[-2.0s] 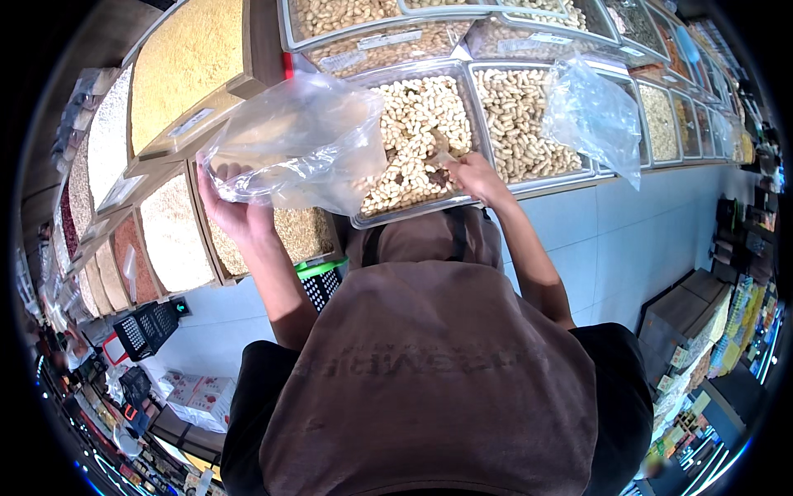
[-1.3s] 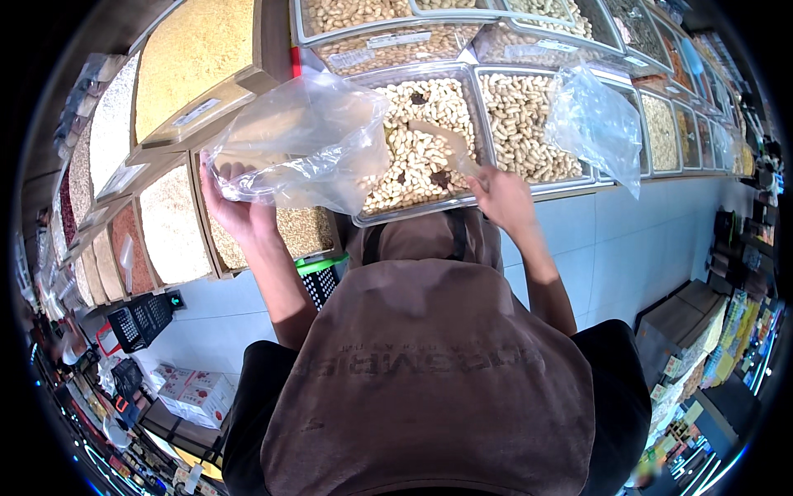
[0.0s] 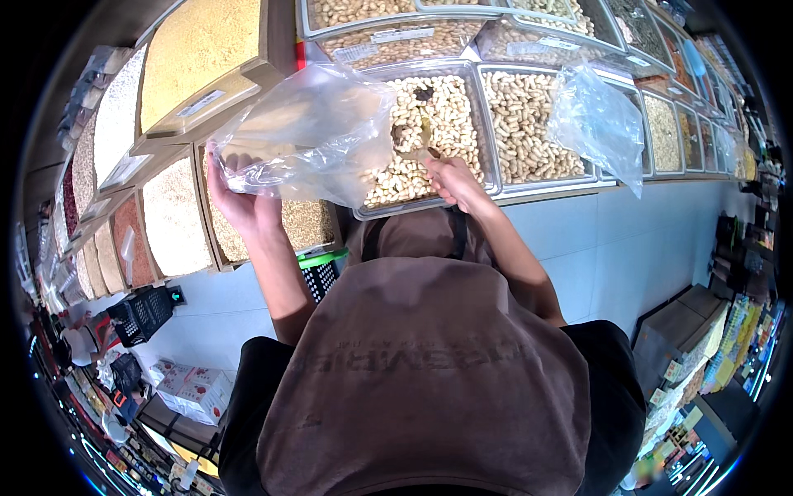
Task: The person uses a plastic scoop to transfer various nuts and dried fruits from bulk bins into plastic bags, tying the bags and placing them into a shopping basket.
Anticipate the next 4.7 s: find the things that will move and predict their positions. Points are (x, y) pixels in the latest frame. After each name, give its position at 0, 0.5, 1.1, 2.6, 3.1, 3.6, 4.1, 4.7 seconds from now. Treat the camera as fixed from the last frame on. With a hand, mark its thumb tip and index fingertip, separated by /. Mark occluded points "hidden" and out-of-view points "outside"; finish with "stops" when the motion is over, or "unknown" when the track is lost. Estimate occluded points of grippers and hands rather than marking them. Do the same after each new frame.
clear plastic bag for peanuts: (306, 136) (308, 135) (340, 136) (332, 136) (332, 135) (330, 138) (334, 135) (329, 141)
translucent plastic scoop: (414, 144) (429, 141) (486, 131) (489, 158) (458, 111) (463, 147) (444, 154) (434, 146)
left hand: (211, 157)/(215, 148) (216, 154)/(217, 146) (246, 144)/(260, 131) (233, 140)/(241, 123) (231, 146)/(242, 125) (233, 150)/(241, 131) (235, 141)/(244, 122) (231, 152)/(237, 133)
right hand: (427, 156)/(436, 178) (463, 174)/(470, 189) (551, 173)/(541, 190) (513, 185)/(530, 193) (484, 143)/(484, 143) (486, 167)/(498, 171) (467, 162)/(462, 177) (460, 162)/(452, 178)

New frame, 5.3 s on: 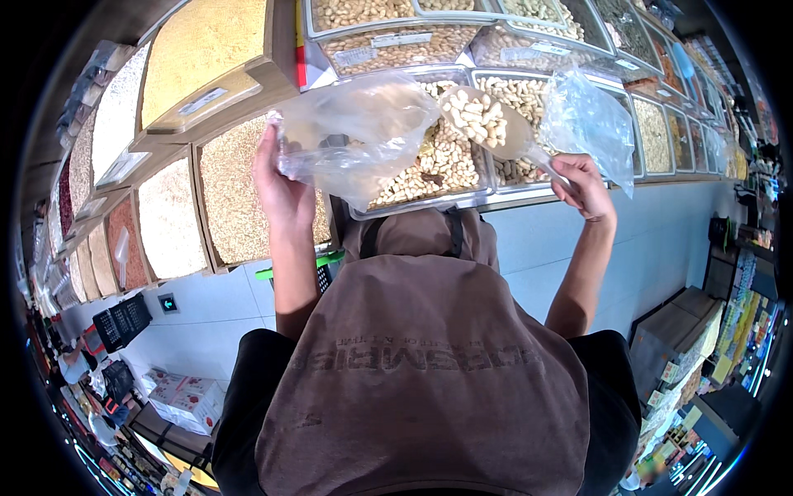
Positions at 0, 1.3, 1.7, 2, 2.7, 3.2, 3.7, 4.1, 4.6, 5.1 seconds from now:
clear plastic bag for peanuts: (353, 136) (344, 139) (318, 142) (316, 143) (320, 145) (336, 133) (342, 139) (330, 137) (329, 140) (371, 141)
translucent plastic scoop: (491, 126) (465, 133) (414, 109) (423, 134) (427, 124) (449, 100) (372, 134) (426, 92) (417, 133) (415, 151)
left hand: (269, 130)/(278, 118) (252, 130)/(260, 112) (225, 152)/(231, 137) (223, 149)/(232, 136) (225, 157)/(233, 137) (243, 134)/(250, 117) (252, 136)/(262, 115) (236, 143)/(244, 123) (232, 147)/(239, 128) (279, 129)/(289, 113)
right hand: (555, 160)/(542, 170) (499, 160)/(510, 167) (442, 137)/(450, 135) (448, 152)/(451, 158) (466, 148)/(455, 161) (522, 134)/(508, 142) (426, 161)/(434, 147) (496, 137)/(491, 137) (444, 152)/(456, 171) (427, 147)/(429, 157)

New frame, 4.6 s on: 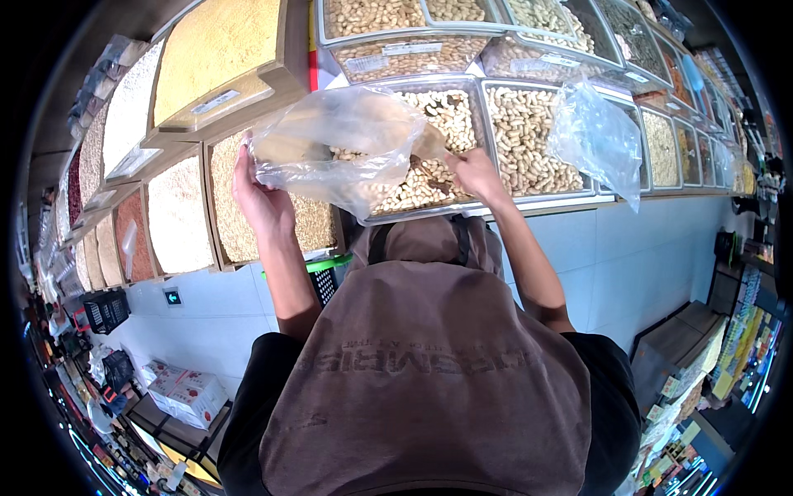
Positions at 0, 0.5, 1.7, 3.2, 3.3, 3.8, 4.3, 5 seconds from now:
clear plastic bag for peanuts: (337, 148) (377, 150) (373, 154) (359, 153) (357, 151) (356, 155) (369, 144) (370, 149)
translucent plastic scoop: (424, 141) (421, 158) (398, 142) (435, 142) (426, 146) (437, 134) (498, 127) (481, 110)
left hand: (242, 152)/(248, 133) (288, 136)/(297, 121) (295, 150)/(302, 132) (264, 151)/(274, 135) (266, 148)/(277, 132) (264, 159)/(275, 143) (283, 133)/(290, 116) (294, 144)/(302, 125)
right hand: (450, 161)/(461, 181) (433, 156)/(435, 165) (479, 180)/(484, 187) (452, 155)/(460, 172) (445, 153)/(443, 170) (467, 155)/(461, 168) (561, 161)/(547, 173) (536, 166)/(541, 159)

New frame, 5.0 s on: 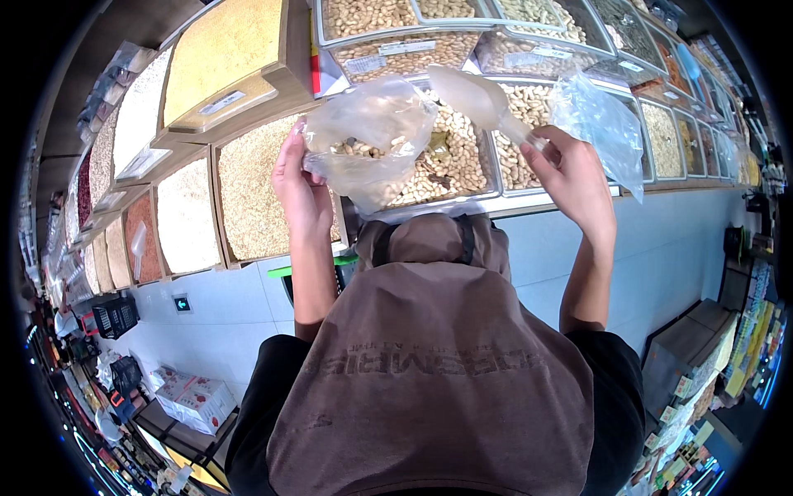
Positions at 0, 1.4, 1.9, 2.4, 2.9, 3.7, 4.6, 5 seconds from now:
clear plastic bag for peanuts: (369, 140) (398, 154) (406, 168) (530, 307) (542, 346) (468, 407) (399, 391) (372, 365)
translucent plastic scoop: (477, 102) (504, 116) stops
left hand: (296, 136)/(304, 119) (350, 146)/(362, 131) (336, 191)/(350, 164) (476, 341)/(490, 323) (510, 371)/(508, 360) (466, 381)/(449, 369) (408, 400)/(408, 394) (385, 376)/(389, 371)
right hand: (530, 149)/(535, 144) (421, 134)/(448, 97) (456, 101)/(458, 96) (602, 204)/(592, 179) (551, 325)/(540, 320) (469, 418)/(457, 415) (415, 400)/(400, 391) (392, 361)/(384, 361)

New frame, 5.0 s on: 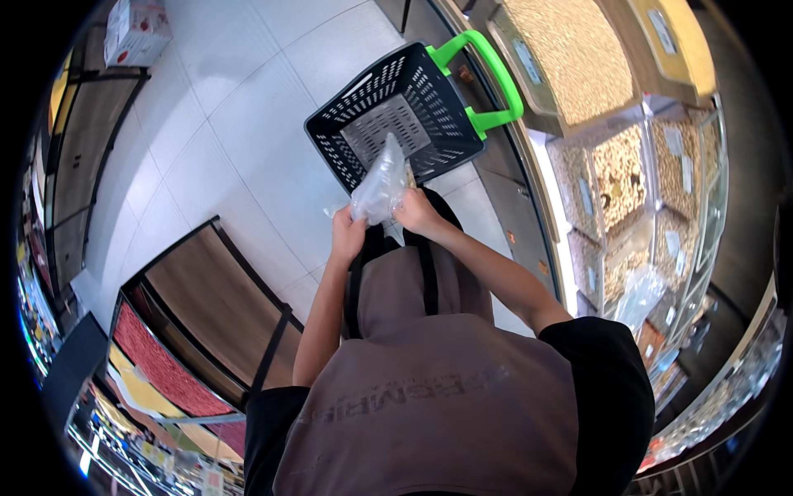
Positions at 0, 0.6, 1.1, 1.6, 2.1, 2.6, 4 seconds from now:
clear plastic bag for peanuts: (382, 188) (414, 181) (417, 188) (405, 194) (465, 226) stops
black shopping basket with green handle: (394, 122) (394, 122) (394, 122) (394, 122) (394, 122) (394, 122) (386, 187)
left hand: (366, 210)/(373, 211) (385, 175)/(387, 178) (387, 177)/(385, 179) (384, 182)/(379, 181) (422, 186)/(413, 171) (489, 95)/(485, 94) (433, 291)/(423, 284)
right hand: (393, 209)/(386, 199) (403, 170)/(402, 170) (406, 170)/(406, 169) (409, 175)/(409, 172) (425, 176)/(428, 176) (456, 274)/(455, 280) (469, 311)/(503, 296)

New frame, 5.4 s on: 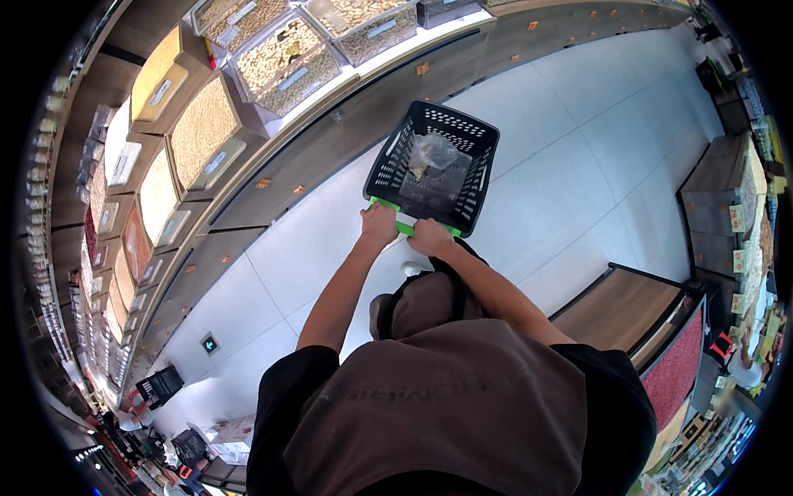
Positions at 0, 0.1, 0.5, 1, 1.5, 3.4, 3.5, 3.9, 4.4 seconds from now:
black shopping basket with green handle: (434, 167) (434, 161) (439, 154) (455, 133) (473, 116) (527, 89) stops
left hand: (391, 228)/(389, 224) (390, 220)/(389, 216) (393, 204)/(391, 201) (407, 166)/(403, 164) (434, 131)/(435, 127) (491, 71)/(498, 73) (489, 69)/(494, 72) (494, 67)/(496, 72) (497, 65)/(498, 69)
right hand: (414, 241)/(420, 235) (412, 233)/(419, 228) (407, 219)/(416, 217) (424, 179)/(428, 182) (439, 144)/(445, 148) (501, 85)/(509, 91) (502, 87)/(509, 93) (510, 91)/(514, 97) (511, 87)/(516, 94)

